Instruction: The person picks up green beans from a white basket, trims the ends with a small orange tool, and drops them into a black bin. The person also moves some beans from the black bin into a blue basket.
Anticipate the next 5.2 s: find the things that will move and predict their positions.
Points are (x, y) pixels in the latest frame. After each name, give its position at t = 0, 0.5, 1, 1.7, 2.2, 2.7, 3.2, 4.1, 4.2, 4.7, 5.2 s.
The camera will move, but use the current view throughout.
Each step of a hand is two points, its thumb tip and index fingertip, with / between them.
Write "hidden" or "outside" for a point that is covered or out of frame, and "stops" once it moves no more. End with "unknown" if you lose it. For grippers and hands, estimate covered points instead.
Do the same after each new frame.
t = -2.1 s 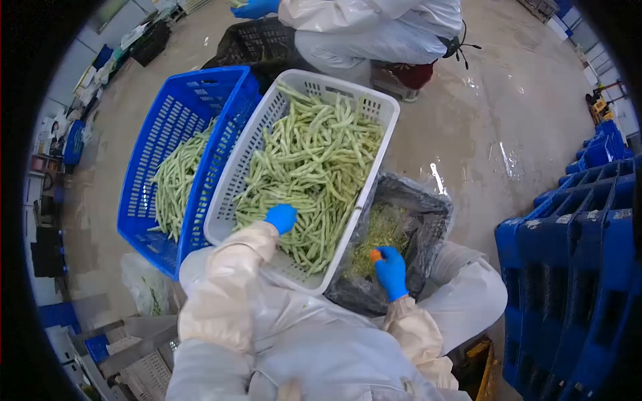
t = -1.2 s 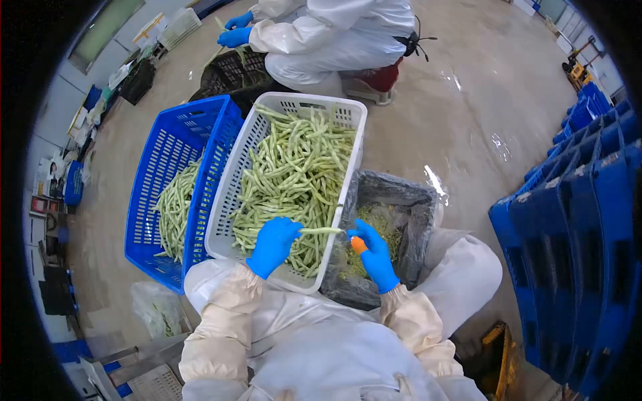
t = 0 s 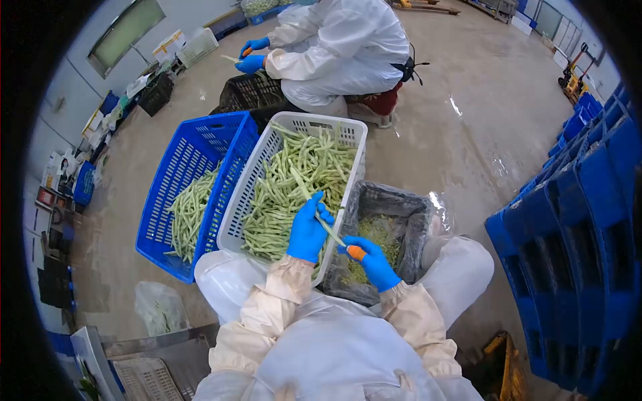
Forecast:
small orange trimming tool: (355, 253) (345, 259) (382, 236) (356, 244) (350, 242) (359, 249) (373, 244) (344, 261) (362, 243) (368, 243) (355, 246)
green bean: (315, 209) (332, 212) (179, 190) hidden hidden hidden hidden hidden hidden hidden hidden
green bean: hidden hidden hidden hidden (305, 229) (318, 242) (300, 201) (352, 224) (334, 227) hidden hidden
left hand: (310, 201)/(320, 194) (331, 211)/(336, 204) (184, 197)/(174, 190) (279, 229)/(279, 229) (295, 234)/(296, 226) (311, 249)/(311, 238) (299, 202)/(307, 194) (345, 232)/(348, 226) (324, 235)/(326, 226) (273, 203)/(271, 197) (310, 196)/(305, 193)
right hand: (352, 250)/(346, 242) (341, 258)/(340, 257) (379, 233)/(376, 236) (354, 242)/(353, 239) (349, 236)/(345, 230) (355, 247)/(349, 245) (374, 241)/(373, 237) (341, 255)/(341, 252) (359, 240)/(356, 239) (367, 241)/(366, 238) (354, 242)/(353, 239)

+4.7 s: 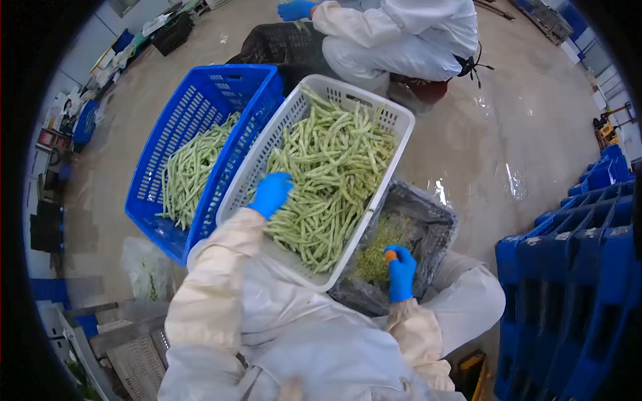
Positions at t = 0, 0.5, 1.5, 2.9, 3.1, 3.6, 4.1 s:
small orange trimming tool: (390, 256) (376, 257) (365, 280) (374, 279) (388, 266) (402, 259) (384, 256)
green bean: hidden hidden (351, 232) (338, 261) (343, 264) (150, 155) hidden
left hand: (289, 185)/(288, 177) (331, 181)/(327, 176) (347, 218)/(358, 215) (334, 266)/(335, 258) (340, 268)/(340, 262) (158, 164)/(163, 162) (324, 192)/(326, 188)
right hand: (390, 253)/(390, 249) (376, 252)/(376, 247) (365, 278)/(365, 270) (372, 277)/(365, 275) (382, 265)/(376, 263) (399, 257)/(396, 255) (384, 256)/(388, 246)

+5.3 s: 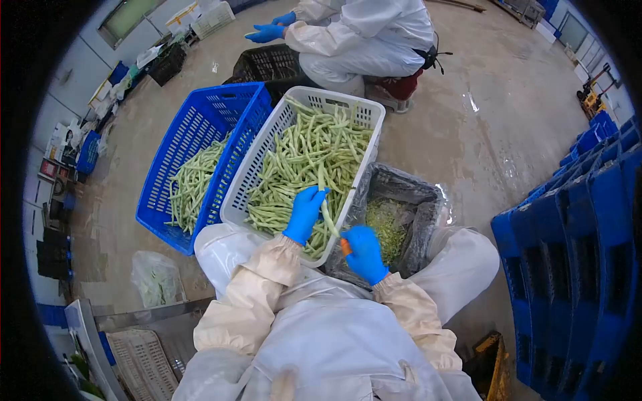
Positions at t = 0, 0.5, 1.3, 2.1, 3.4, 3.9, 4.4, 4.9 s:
small orange trimming tool: (345, 247) (437, 226) (360, 237) (373, 232) (372, 227) (375, 232) (374, 230) (363, 232)
green bean: (323, 200) (314, 226) (327, 230) hidden hidden hidden hidden hidden
green bean: hidden hidden hidden hidden (340, 223) (332, 217) (346, 224) (304, 178)
left hand: (323, 192)/(328, 192) (321, 223)/(329, 221) (329, 234)/(334, 230) (263, 164)/(260, 163) (339, 230)/(340, 223) (323, 223)/(328, 214) (347, 224)/(352, 219) (291, 161)/(301, 153)
right hand: (345, 243)/(344, 237) (427, 222)/(427, 219) (359, 233)/(358, 227) (373, 230)/(377, 221) (370, 222)/(365, 214) (372, 229)/(364, 227) (371, 225)/(364, 224) (367, 226)/(365, 221)

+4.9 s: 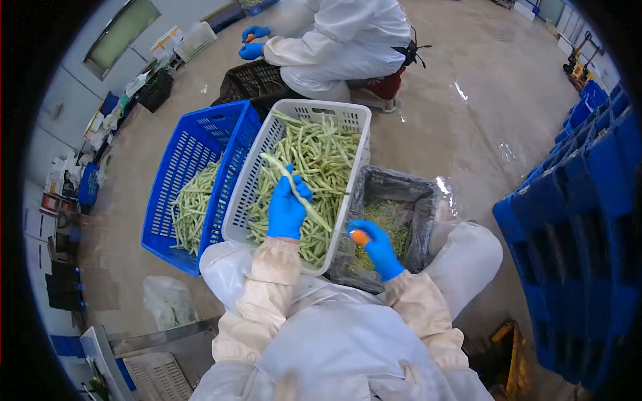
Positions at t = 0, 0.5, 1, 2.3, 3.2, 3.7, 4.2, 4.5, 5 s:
small orange trimming tool: (359, 237) (346, 247) (399, 219) (353, 231) (387, 226) (360, 240) (340, 262) (368, 228) (357, 240)
green bean: (295, 190) (327, 197) (247, 204) hidden hidden hidden hidden hidden hidden
green bean: hidden hidden hidden (306, 218) (308, 200) (326, 206) (345, 224) (289, 211) hidden
left hand: (280, 176)/(289, 166) (325, 187)/(329, 177) (242, 206)/(244, 197) (297, 223)/(298, 217) (314, 205)/(318, 202) (328, 211)/(333, 205) (344, 227)/(348, 219) (277, 216)/(281, 209) (281, 224)/(280, 224)
right hand: (362, 230)/(359, 225) (344, 244)/(344, 244) (394, 215)/(389, 213) (352, 224)/(349, 217) (377, 226)/(373, 227) (356, 237)/(349, 238) (340, 257)/(341, 255) (362, 226)/(360, 226) (356, 237)/(358, 232)

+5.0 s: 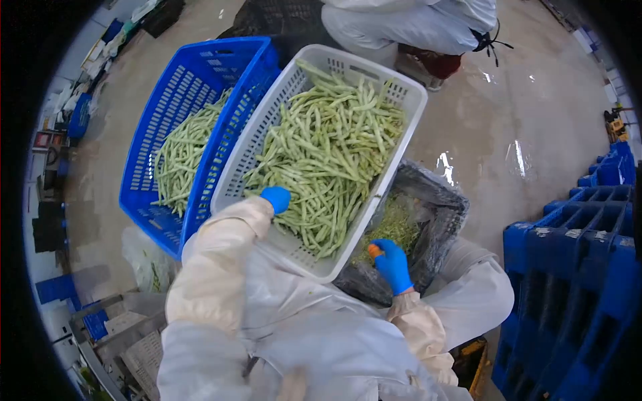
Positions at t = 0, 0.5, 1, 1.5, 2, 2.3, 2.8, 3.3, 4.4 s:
small orange trimming tool: (375, 251) (390, 242) (379, 271) (411, 266) (388, 276) (387, 272) (382, 264) (390, 248) (368, 271)
green bean: hidden hidden (342, 247) (375, 256) (357, 215) (362, 217) (372, 236) hidden hidden
left hand: (283, 200)/(282, 199) (274, 186)/(275, 185) (336, 251)/(340, 245) (381, 259)/(380, 255) (343, 191)/(361, 176) (351, 198)/(365, 183) (363, 235)/(364, 227) (277, 177)/(275, 167) (330, 199)/(331, 202)
right hand: (375, 249)/(377, 241) (384, 241)/(387, 232) (375, 268)/(368, 260) (410, 261)/(404, 259) (391, 272)/(383, 260) (384, 270)/(375, 264) (382, 261)/(379, 256) (389, 244)/(392, 238) (365, 266)/(364, 255)

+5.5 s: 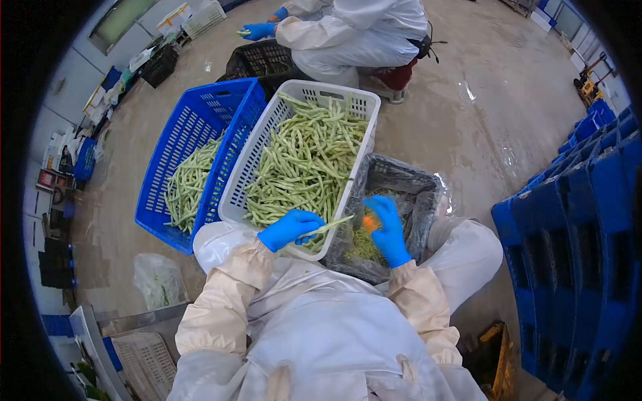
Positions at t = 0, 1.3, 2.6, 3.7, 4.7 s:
small orange trimming tool: (370, 223) (358, 222) (365, 220) (346, 231) (366, 227)
green bean: (318, 231) (327, 220) hidden hidden hidden
green bean: hidden hidden hidden (317, 179) (344, 194)
left hand: (319, 226)/(323, 230) (325, 222)/(331, 224) (323, 165)/(326, 160) (311, 169)/(315, 172) (341, 205)/(346, 202)
right hand: (370, 218)/(371, 208) (350, 218)/(345, 217) (364, 218)/(367, 212) (349, 228)/(349, 219) (362, 223)/(356, 220)

